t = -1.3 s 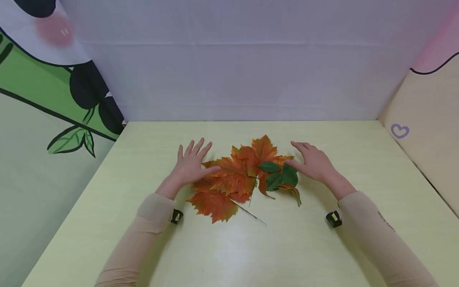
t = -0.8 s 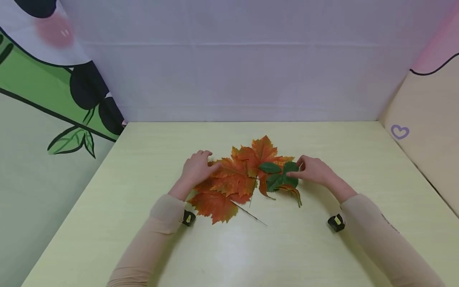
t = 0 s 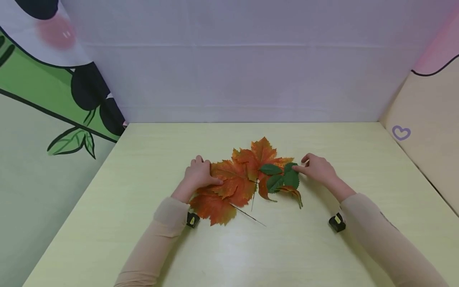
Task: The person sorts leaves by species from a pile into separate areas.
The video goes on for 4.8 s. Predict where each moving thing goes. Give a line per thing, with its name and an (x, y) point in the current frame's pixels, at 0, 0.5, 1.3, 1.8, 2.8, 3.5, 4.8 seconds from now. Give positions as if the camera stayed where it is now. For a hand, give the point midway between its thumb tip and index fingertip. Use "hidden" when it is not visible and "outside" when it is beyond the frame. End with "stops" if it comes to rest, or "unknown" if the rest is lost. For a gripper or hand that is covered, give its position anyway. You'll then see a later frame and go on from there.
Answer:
small green leaf: (290, 169) (292, 168) (296, 163) (302, 161) (334, 142) (348, 137) hidden
right hand: (291, 166) (287, 167) (293, 166) (297, 159) (334, 144) (345, 142) (323, 144)

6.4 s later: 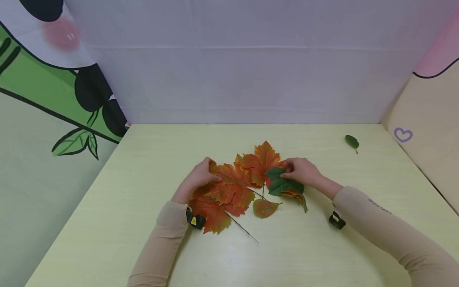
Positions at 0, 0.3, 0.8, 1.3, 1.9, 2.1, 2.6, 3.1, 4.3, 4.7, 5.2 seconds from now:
small green leaf: (276, 173) (276, 173) (283, 167) (297, 158) (318, 147) (325, 143) (336, 141) stops
right hand: (276, 174) (275, 174) (280, 169) (296, 159) (316, 148) (323, 146) (332, 145) (335, 146) (315, 149) (293, 160) (278, 173)

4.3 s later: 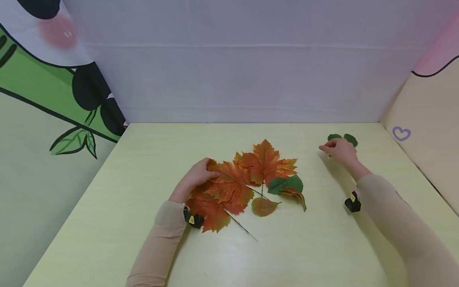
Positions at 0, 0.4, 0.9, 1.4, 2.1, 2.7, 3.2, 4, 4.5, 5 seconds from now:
small green leaf: (277, 186) (277, 186) (277, 186) (276, 186) (277, 184) (283, 167) (296, 153) (317, 141) (323, 142) (321, 141)
right hand: (314, 148) (292, 159) (277, 173) (274, 183) (277, 182) (283, 170) (295, 155) (315, 143) (320, 144) (319, 146)

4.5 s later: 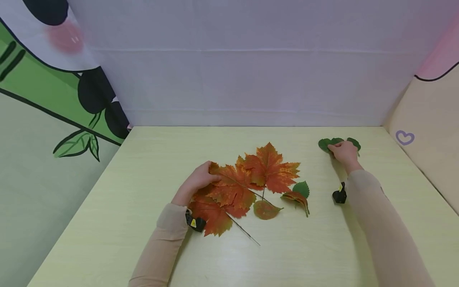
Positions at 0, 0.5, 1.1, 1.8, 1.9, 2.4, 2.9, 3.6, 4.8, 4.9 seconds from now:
right hand: (322, 148) (322, 149) (311, 157) (293, 183) (292, 185) (286, 191) (286, 189) (286, 186) (290, 183) (290, 184)

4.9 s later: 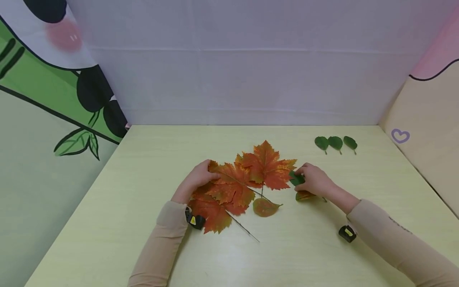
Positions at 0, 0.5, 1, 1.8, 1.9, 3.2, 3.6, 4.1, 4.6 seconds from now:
small green leaf: (296, 179) (295, 181) (298, 179) (295, 179) (295, 177) (294, 162) (297, 157) (302, 152) (309, 144)
orange oval leaf: (304, 195) hidden hidden hidden hidden (309, 173) stops
right hand: (288, 182) (288, 182) (291, 183) (293, 182) (294, 179) (294, 160) (295, 156) (301, 155) (307, 150)

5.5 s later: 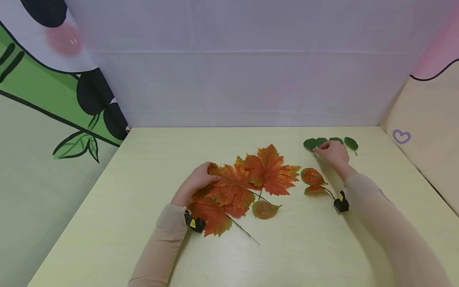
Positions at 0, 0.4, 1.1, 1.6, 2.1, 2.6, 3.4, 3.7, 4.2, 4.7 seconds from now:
orange oval leaf: (311, 176) (311, 176) (310, 174) (322, 168) (330, 165) (347, 163) stops
right hand: (309, 151) (301, 166) (306, 177) (316, 168) (323, 166) (341, 162) (341, 161) (320, 169) (309, 183) (308, 189)

